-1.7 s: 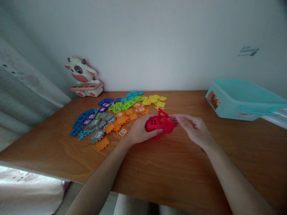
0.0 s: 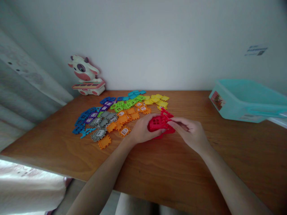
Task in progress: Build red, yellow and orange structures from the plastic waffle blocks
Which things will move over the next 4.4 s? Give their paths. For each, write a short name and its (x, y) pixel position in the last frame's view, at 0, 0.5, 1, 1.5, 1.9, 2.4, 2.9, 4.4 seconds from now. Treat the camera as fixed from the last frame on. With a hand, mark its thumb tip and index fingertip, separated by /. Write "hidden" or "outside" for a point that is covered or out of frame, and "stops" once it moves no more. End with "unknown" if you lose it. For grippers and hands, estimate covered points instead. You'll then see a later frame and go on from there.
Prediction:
red waffle tile: hidden hidden (169, 116) (177, 113) (181, 114) (181, 110) (181, 115) (170, 122)
left hand: (163, 131)/(160, 116) (163, 131)/(160, 116) (164, 131)/(161, 116) (165, 131)/(161, 116) (164, 131)/(161, 116) (164, 131)/(161, 116) (164, 131)/(161, 116) (166, 131)/(164, 121)
right hand: (169, 123)/(167, 120) (169, 124)/(166, 120) (174, 118)/(170, 117) (178, 116)/(175, 112) (178, 117)/(179, 109) (179, 117)/(183, 110) (177, 116)/(176, 115) (171, 126)/(167, 121)

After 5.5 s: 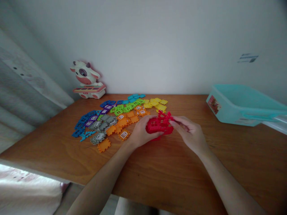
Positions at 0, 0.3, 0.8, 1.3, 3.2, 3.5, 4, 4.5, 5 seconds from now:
red waffle block structure: (159, 125) (159, 126) (159, 126) (160, 126) (179, 118) (180, 115) (182, 111) (185, 110) (185, 108)
left hand: (162, 133)/(157, 116) (162, 134)/(158, 118) (163, 133)/(158, 118) (162, 135)/(160, 119) (167, 142)/(167, 127) (164, 141)/(167, 132) (165, 141)/(166, 136) (164, 141)/(166, 138) (164, 142)/(166, 139)
right hand: (171, 123)/(169, 117) (168, 126)/(164, 121) (168, 128)/(166, 125) (164, 132)/(161, 131) (178, 125)/(188, 115) unknown

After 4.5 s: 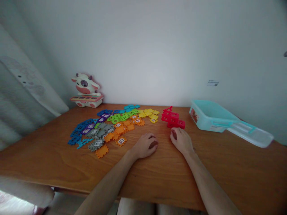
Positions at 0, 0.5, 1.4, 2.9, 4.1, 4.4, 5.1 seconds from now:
red waffle block structure: (173, 119) (172, 118) (177, 112) stops
yellow tile with white window: (153, 121) (153, 121) (153, 121) (152, 121) (155, 136) (153, 134) (151, 129)
left hand: (156, 146)/(158, 143) (156, 146)/(158, 144) (157, 146)/(160, 144) (147, 134)/(148, 134) (154, 140)/(154, 138) (152, 135)/(152, 136) (152, 129)/(151, 131)
right hand: (173, 132)/(172, 131) (176, 130)/(177, 126) (175, 123)/(180, 115) (151, 124)/(151, 120) (161, 132)/(157, 130) (162, 134)/(163, 128) (160, 130)/(161, 128)

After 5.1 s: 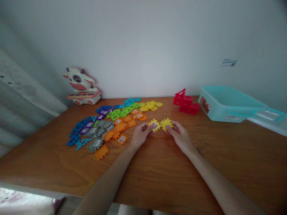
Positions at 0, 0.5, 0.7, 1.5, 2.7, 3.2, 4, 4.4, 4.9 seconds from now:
yellow tile with white window: (154, 125) (155, 126) (154, 126) (146, 125) (144, 128) (148, 133) (150, 129) stops
plain yellow waffle tile: (166, 125) (167, 124) (167, 123) (156, 116) hidden hidden hidden hidden hidden
pile of yellow waffle tiles: (151, 106) (151, 106) (151, 106) (151, 106) (168, 124) (169, 143) (182, 154) stops
plain yellow waffle tile: hidden hidden hidden hidden hidden hidden (163, 135) (165, 139) (171, 129)
left hand: (155, 125)/(155, 127) (155, 126)/(154, 127) (154, 126)/(154, 126) (148, 130)/(150, 126) (149, 131)/(148, 128) (155, 133)/(153, 128) (158, 143)/(156, 137) (159, 145)/(158, 138) (164, 148)/(169, 139)
right hand: (165, 126)/(166, 122) (166, 126)/(165, 124) (166, 125)/(165, 123) (156, 119)/(155, 113) (162, 127)/(162, 122) (164, 140)/(161, 136) (166, 140)/(166, 140) (167, 141)/(167, 143) (173, 126)/(173, 121)

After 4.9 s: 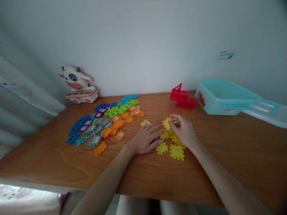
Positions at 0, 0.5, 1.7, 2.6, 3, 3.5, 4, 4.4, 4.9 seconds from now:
plain yellow waffle tile: (167, 124) (165, 128) (164, 130) (164, 124) (164, 125) (152, 116) (145, 114) (146, 115) (147, 117)
plain yellow waffle tile: (164, 135) (162, 137) (162, 138) (158, 131) (158, 132) (147, 120) hidden hidden hidden
plain yellow waffle tile: hidden hidden hidden (149, 138) (149, 138) (149, 138) (149, 138) (149, 138) (156, 139)
left hand: (161, 142)/(165, 134) (162, 143)/(163, 139) (161, 142)/(162, 138) (163, 140)/(160, 126) (162, 141)/(162, 126) (152, 125)/(151, 118) (141, 116)/(141, 117) (139, 116)/(141, 117) (142, 118)/(143, 117)
right hand: (169, 121)/(169, 116) (165, 126)/(161, 123) (163, 130)/(161, 130) (161, 126)/(160, 125) (162, 127)/(160, 127) (165, 131)/(166, 123) (159, 135)/(157, 128) (151, 146)/(152, 143) (154, 143)/(154, 139)

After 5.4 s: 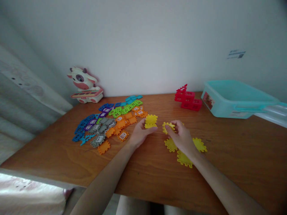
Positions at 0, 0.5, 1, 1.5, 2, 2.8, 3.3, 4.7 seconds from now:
plain yellow waffle tile: (152, 119) (154, 124) (154, 125) (156, 129) (156, 129) (154, 130) (158, 133) (158, 131)
plain yellow waffle tile: (150, 125) (155, 130) (158, 133) (161, 135) (161, 135) (158, 136) hidden hidden
plain yellow waffle tile: (169, 128) (168, 126) (167, 127) (168, 123) (166, 125) (163, 132) (167, 135) (165, 130)
left hand: (158, 128)/(154, 120) (163, 136)/(156, 121) (158, 126)/(160, 126) (159, 128)/(162, 125) (160, 128)/(162, 130) (157, 129)/(162, 128) (157, 134)/(163, 127) (162, 135)/(166, 126)
right hand: (165, 125)/(168, 126) (164, 127)/(168, 127) (163, 128)/(168, 130) (166, 124)/(171, 133) (164, 127)/(163, 130) (163, 133)/(157, 131) (161, 136)/(158, 124) (172, 130)/(165, 128)

